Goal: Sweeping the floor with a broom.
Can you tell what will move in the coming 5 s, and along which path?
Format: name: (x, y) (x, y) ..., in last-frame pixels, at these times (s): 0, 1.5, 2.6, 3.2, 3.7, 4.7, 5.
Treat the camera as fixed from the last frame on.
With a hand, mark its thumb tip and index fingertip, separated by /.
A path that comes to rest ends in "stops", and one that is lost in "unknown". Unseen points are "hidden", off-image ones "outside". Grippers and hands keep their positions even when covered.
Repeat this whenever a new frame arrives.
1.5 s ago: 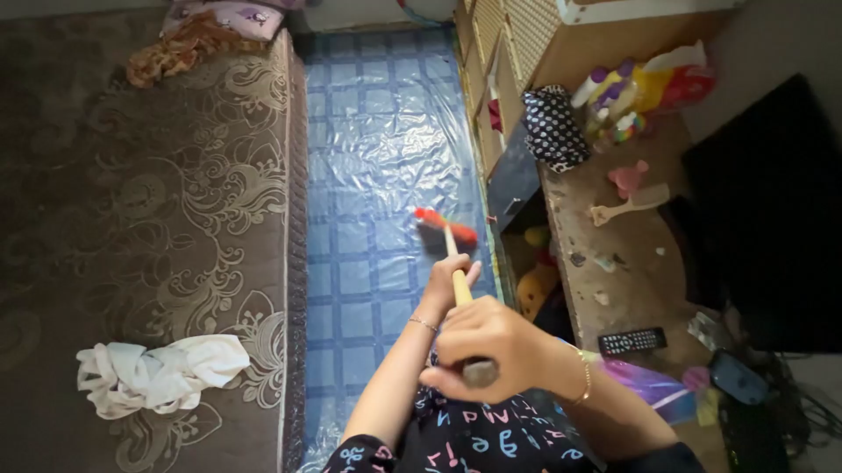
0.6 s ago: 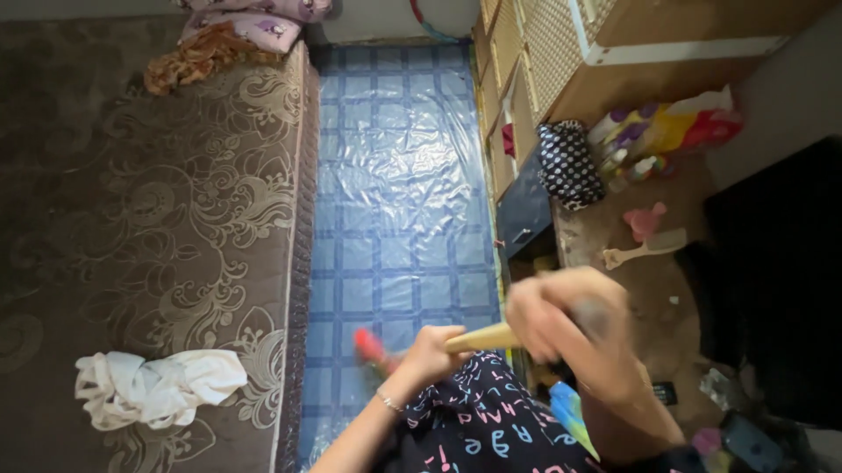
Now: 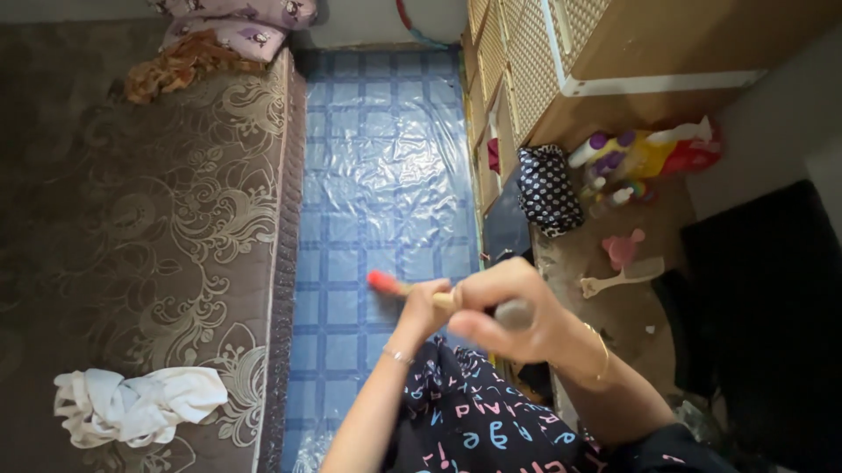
broom with red head and wooden handle: (441, 301) (442, 301) (415, 182) (404, 196) (429, 78) (426, 74) (424, 24)
left hand: (452, 297)/(449, 296) (444, 318)/(442, 315) (440, 198)/(429, 210) (416, 232)/(412, 232) (453, 114)/(445, 123) (439, 126)/(428, 127) (449, 62)/(438, 73)
right hand: (455, 322)/(487, 324) (483, 237)/(504, 259) (421, 140)/(450, 154) (436, 75)/(442, 93) (391, 78)/(417, 63) outside outside

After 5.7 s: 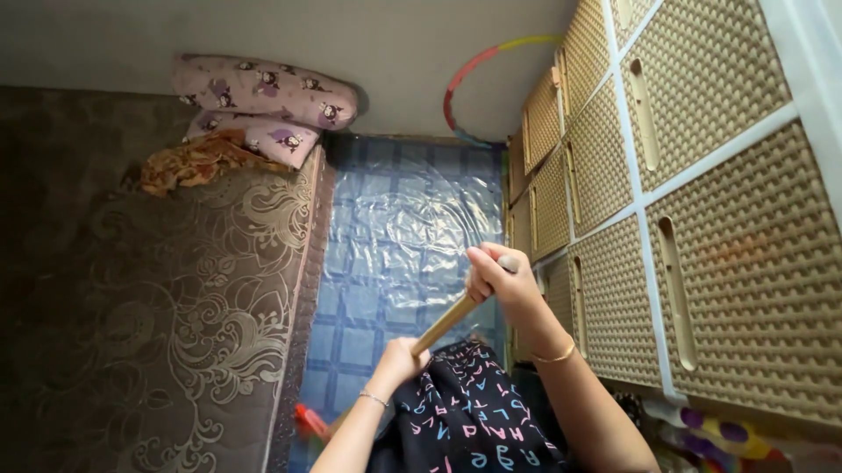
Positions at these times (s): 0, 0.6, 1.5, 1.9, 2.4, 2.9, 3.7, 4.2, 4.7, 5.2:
broom with red head and wooden handle: (425, 342) (496, 222) (455, 259) (515, 183) (501, 211) (483, 227) (497, 197) (477, 215) (490, 122) (449, 159)
left hand: (426, 351)/(426, 352) (509, 226)/(494, 236) (453, 285)/(448, 286) (520, 199)/(507, 211) (496, 240)/(492, 240) (482, 255)/(475, 255) (491, 225)/(486, 225) (472, 242)/(468, 245) (503, 144)/(491, 152) (450, 196)/(449, 197)
right hand: (472, 253)/(485, 278) (505, 275)/(541, 261) (499, 153)/(511, 175) (541, 189)/(580, 182) (564, 113)/(584, 142) (548, 105)/(551, 130) (574, 102)/(591, 138) (542, 101)/(544, 121) (467, 121)/(498, 120) (485, 51)/(503, 75)

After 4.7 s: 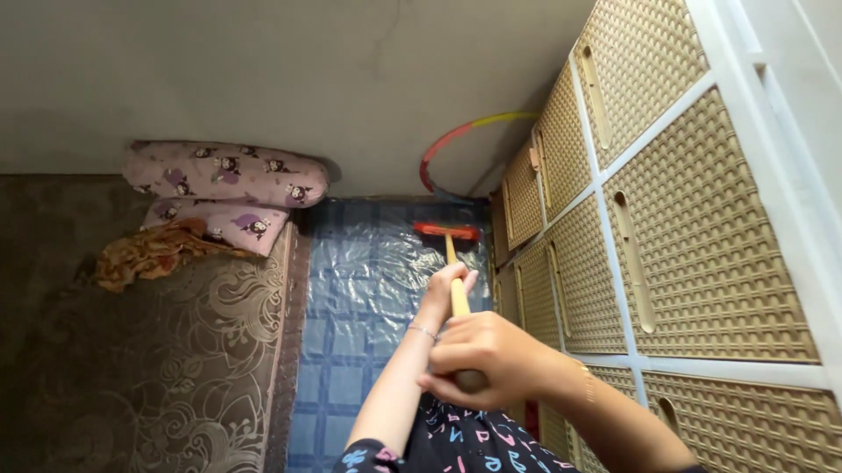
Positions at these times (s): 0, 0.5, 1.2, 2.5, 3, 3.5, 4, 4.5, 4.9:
broom with red head and wooden handle: (458, 289) (416, 317) (429, 202) (416, 193) (396, 181) (371, 287) (407, 191) (377, 243) (356, 386)
left hand: (478, 273)/(466, 280) (424, 326)/(423, 326) (446, 208)/(435, 219) (425, 218)/(415, 228) (406, 198)/(400, 207) (382, 309)/(379, 316) (436, 196)/(426, 219) (404, 240)/(405, 247) (365, 375)/(364, 380)
right hand: (421, 382)/(459, 377) (445, 242)/(467, 270) (452, 224)/(493, 209) (467, 118)/(488, 126) (419, 160)/(439, 154) (370, 191)/(397, 198) (455, 124)/(463, 132) (394, 149)/(421, 161) (333, 291)/(355, 296)

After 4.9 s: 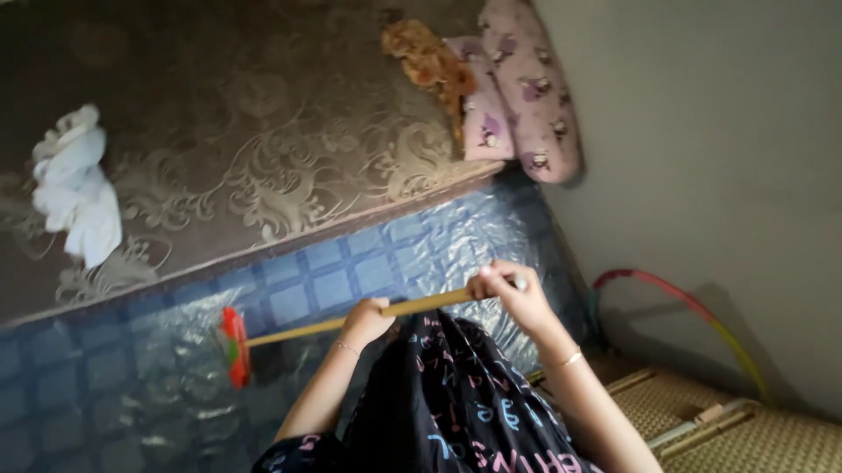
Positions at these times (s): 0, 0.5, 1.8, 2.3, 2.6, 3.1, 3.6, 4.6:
broom with red head and wooden handle: (392, 310) (477, 294) (580, 187) (576, 190) (461, 221) (537, 184) (514, 178) (388, 207)
left hand: (398, 303)/(392, 304) (514, 288)/(489, 295) (596, 203)/(567, 212) (580, 201)/(570, 207) (457, 230)/(455, 234) (555, 185)/(543, 188) (540, 187)/(534, 190) (440, 208)/(435, 202)
right hand: (481, 267)/(483, 289) (460, 439)/(506, 408) (789, 155)/(778, 172) (722, 155)/(711, 160) (558, 187)/(570, 187) (662, 151)/(670, 149) (586, 137)/(582, 143) (343, 201)/(349, 186)

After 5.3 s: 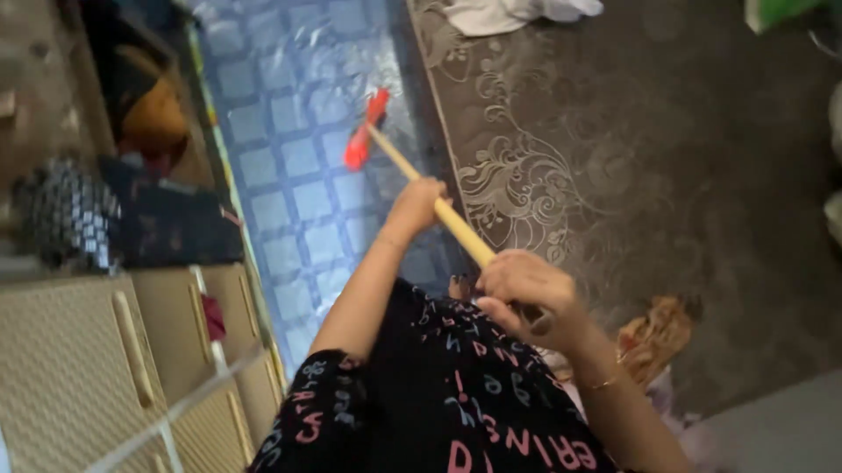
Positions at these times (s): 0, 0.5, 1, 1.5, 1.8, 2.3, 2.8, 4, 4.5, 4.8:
broom with red head and wooden handle: (445, 213) (468, 288) (450, 384) (426, 340) (425, 407) outside (419, 419) (364, 365) outside outside
left hand: (454, 205)/(443, 202) (479, 248)/(464, 263) (454, 362)/(450, 364) (429, 274)/(425, 282) (434, 320)/(428, 323) (457, 455)/(454, 455) (420, 326)/(416, 337) (383, 285)/(378, 287) (369, 377)/(365, 377) (357, 447)/(356, 446)
right hand: (478, 299)/(492, 303) (752, 229)/(698, 253) (462, 337)/(461, 345) outside outside outside outside outside outside outside

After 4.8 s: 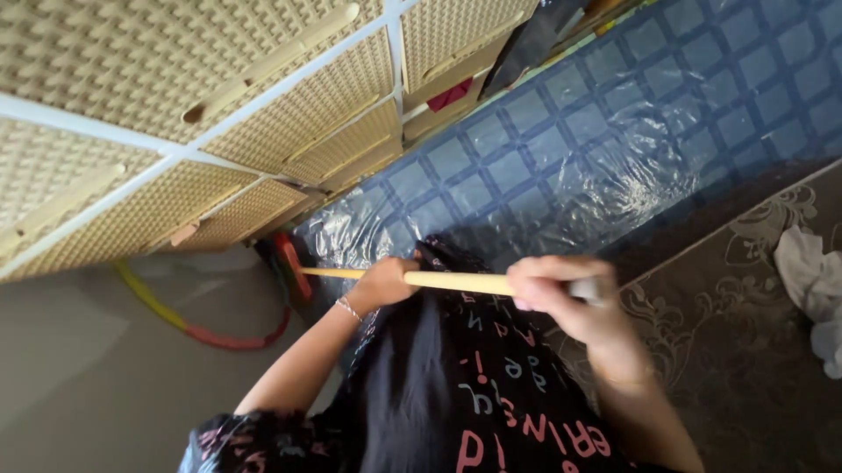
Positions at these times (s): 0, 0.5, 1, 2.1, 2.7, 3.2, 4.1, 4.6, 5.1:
broom with red head and wooden handle: (416, 279) (553, 214) (566, 245) (651, 184) (627, 216) (720, 148) (772, 89) outside (786, 127)
left hand: (423, 279)/(419, 277) (560, 214)/(551, 211) (565, 257)/(549, 251) (627, 198)/(610, 195) (570, 239)/(556, 235) (682, 174)/(666, 171) (704, 139)/(686, 132) (762, 129)/(742, 121) (688, 179)/(678, 176)
right hand: (522, 279)/(528, 288) (555, 328)/(581, 336) (698, 388)/(737, 408) (640, 302)/(681, 307) outside (705, 206)/(742, 216) outside outside outside

